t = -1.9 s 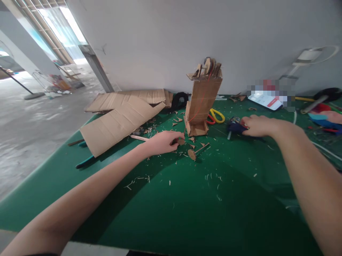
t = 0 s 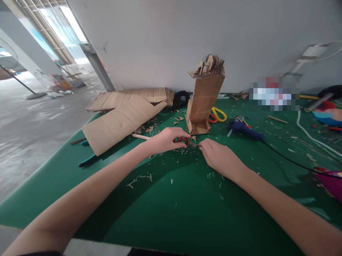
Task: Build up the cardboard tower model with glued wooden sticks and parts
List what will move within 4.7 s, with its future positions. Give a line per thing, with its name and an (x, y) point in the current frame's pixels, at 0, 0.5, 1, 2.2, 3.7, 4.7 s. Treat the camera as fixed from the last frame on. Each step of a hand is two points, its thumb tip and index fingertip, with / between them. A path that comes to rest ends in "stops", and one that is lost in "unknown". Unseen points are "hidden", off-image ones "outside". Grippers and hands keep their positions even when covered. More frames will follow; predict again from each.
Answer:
small cardboard disc: (183, 139) (183, 134) (192, 130) (192, 134) stops
small cardboard disc: (186, 142) (187, 137) (193, 131) (194, 136) stops
thin wooden stick: (196, 144) (197, 143) (199, 136) (198, 141) (202, 137) (201, 138)
left hand: (187, 146)/(192, 139) (189, 144)/(191, 135) (192, 134)/(192, 127) (192, 140)/(194, 134) (198, 143)/(197, 133) (197, 144)/(197, 135)
right hand: (202, 149)/(202, 151) (204, 147)/(204, 150) (203, 141)/(204, 148) (200, 142)/(203, 150) (204, 139)/(207, 148) (206, 145)/(206, 151)

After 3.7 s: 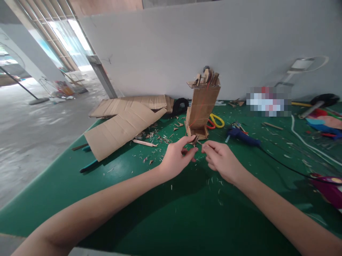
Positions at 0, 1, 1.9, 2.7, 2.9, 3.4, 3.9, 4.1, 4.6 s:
small cardboard disc: (194, 139) (194, 141) (195, 141) (199, 142) (196, 143) (195, 142) (199, 142) (200, 143) (203, 146)
small cardboard disc: (196, 140) (195, 142) (197, 142) (201, 144) (198, 144) (196, 144) (200, 144) (202, 144) (205, 147)
left hand: (197, 150)/(196, 139) (195, 151)/(196, 141) (194, 148)/(196, 140) (195, 150)/(200, 141) (194, 148)/(197, 140) (194, 148)/(195, 141) (195, 150)/(198, 141) (197, 151)/(200, 141) (199, 154)/(204, 146)

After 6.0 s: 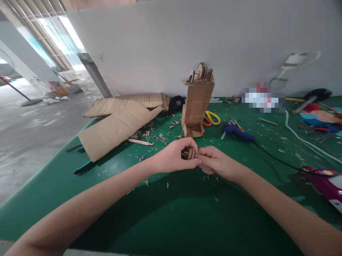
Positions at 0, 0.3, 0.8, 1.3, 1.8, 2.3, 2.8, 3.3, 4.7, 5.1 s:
small cardboard disc: (190, 153) (188, 152) (187, 151) (186, 149) (170, 137) (173, 144) (176, 152) stops
small cardboard disc: (192, 154) hidden hidden hidden (171, 138) (173, 146) (176, 154) stops
thin wooden stick: hidden hidden hidden (193, 154) (204, 139) (195, 145) (188, 150) (199, 140) (192, 146) (193, 147)
left hand: (200, 163)/(196, 156) (200, 160)/(193, 157) (193, 152)/(191, 152) (193, 158)/(192, 154) (179, 146)/(174, 139) (190, 158)/(189, 143) (183, 148)/(180, 153) (175, 142)/(173, 147) (176, 141)/(175, 146) (176, 152)/(180, 147)
right hand: (193, 156)/(199, 165) (193, 158)/(197, 167) (194, 155)/(192, 160) (193, 155)/(197, 165) (206, 142)/(207, 149) (198, 149)/(199, 155) (191, 152)/(186, 154) (204, 146)/(201, 147) (199, 149)/(197, 151) (201, 150)/(199, 153)

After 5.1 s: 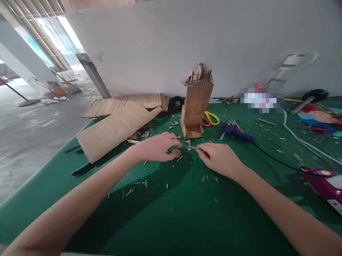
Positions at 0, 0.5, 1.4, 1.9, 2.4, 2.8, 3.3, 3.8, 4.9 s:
small cardboard disc: (176, 153) (183, 153) (191, 147) (190, 151) (181, 143) (180, 150) (185, 154) (191, 158) (191, 159)
small cardboard disc: (176, 155) (184, 155) (193, 150) (193, 155) (191, 151) (194, 159) (190, 165) (192, 161) (191, 161)
thin wooden stick: (193, 148) (200, 140) (202, 143) (200, 147) (202, 150) (204, 153) (207, 144) (219, 143) (197, 147)
left hand: (175, 153)/(180, 148) (183, 152)/(190, 153) (190, 146)/(193, 144) (192, 152)/(197, 148) (181, 140)/(185, 138) (183, 155)/(187, 155) (185, 159)/(185, 159) (190, 161)/(189, 161) (188, 159)/(189, 162)
right hand: (200, 150)/(199, 154) (203, 145)/(200, 147) (196, 148)/(196, 148) (196, 155)/(195, 155) (199, 154)/(198, 152) (196, 155)/(197, 155) (203, 146)/(197, 139) (209, 139)/(204, 140) (200, 136)/(199, 147)

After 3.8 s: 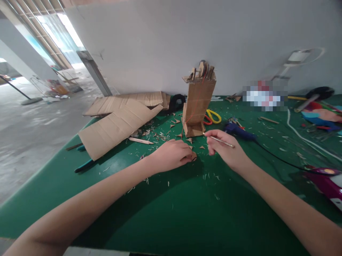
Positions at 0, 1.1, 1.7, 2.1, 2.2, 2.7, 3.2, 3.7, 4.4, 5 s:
small cardboard disc: (192, 156) (192, 157) (192, 157) (191, 155) (191, 154) (187, 148) (181, 138) (184, 138) (186, 139) (189, 141)
small cardboard disc: (193, 159) (192, 159) (192, 159) (191, 158) (191, 157) (187, 150) (182, 139) (185, 139) (186, 140) (179, 148)
thin wooden stick: (220, 141) (199, 145) (198, 146) (204, 148) (202, 149) (194, 144) (187, 140) (190, 141) (190, 142) hidden
left hand: (191, 159)/(190, 159) (189, 157)/(191, 160) (189, 159)/(192, 160) (191, 160)/(190, 154) (193, 160)/(190, 153) (190, 153)/(182, 152) (181, 140)/(182, 139) (183, 141)/(185, 138) (184, 143)/(186, 139) (186, 144)/(188, 140)
right hand: (210, 137)/(206, 138) (201, 134)/(200, 145) (198, 135)/(197, 148) (205, 135)/(200, 145) (204, 137)/(200, 147) (197, 149)/(196, 154) (194, 147)/(192, 144) (193, 142)/(191, 149) (192, 142)/(190, 148) (192, 141)/(193, 147)

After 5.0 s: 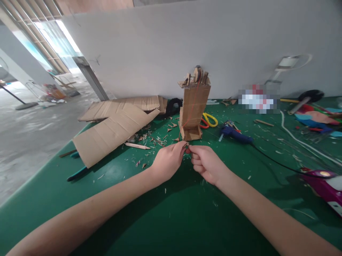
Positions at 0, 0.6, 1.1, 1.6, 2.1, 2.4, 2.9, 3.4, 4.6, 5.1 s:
small cardboard disc: (186, 146) (182, 147) (183, 151) (177, 156) (177, 151) stops
small cardboard disc: (176, 153) (168, 162) stops
large flat cardboard sheet: (110, 134) (110, 134) (110, 134) (110, 134) (110, 134) (110, 134) (104, 123) (104, 121) (102, 127) (102, 127)
left hand: (183, 148)/(185, 144) (185, 153)/(190, 144) (182, 156)/(188, 156) (182, 153)/(178, 158) (182, 156)/(188, 154) (165, 131)/(162, 126) (149, 123)/(149, 122) (157, 120)/(155, 116) (172, 120)/(175, 117) (165, 124)/(166, 123)
right hand: (189, 146)/(190, 152) (189, 151)/(186, 154) (188, 153)/(190, 163) (191, 156)/(187, 159) (199, 149)/(195, 150) (198, 147)/(194, 146) (196, 150)/(192, 148) (196, 151)/(192, 149) (197, 149)/(193, 146) (196, 147)/(191, 144)

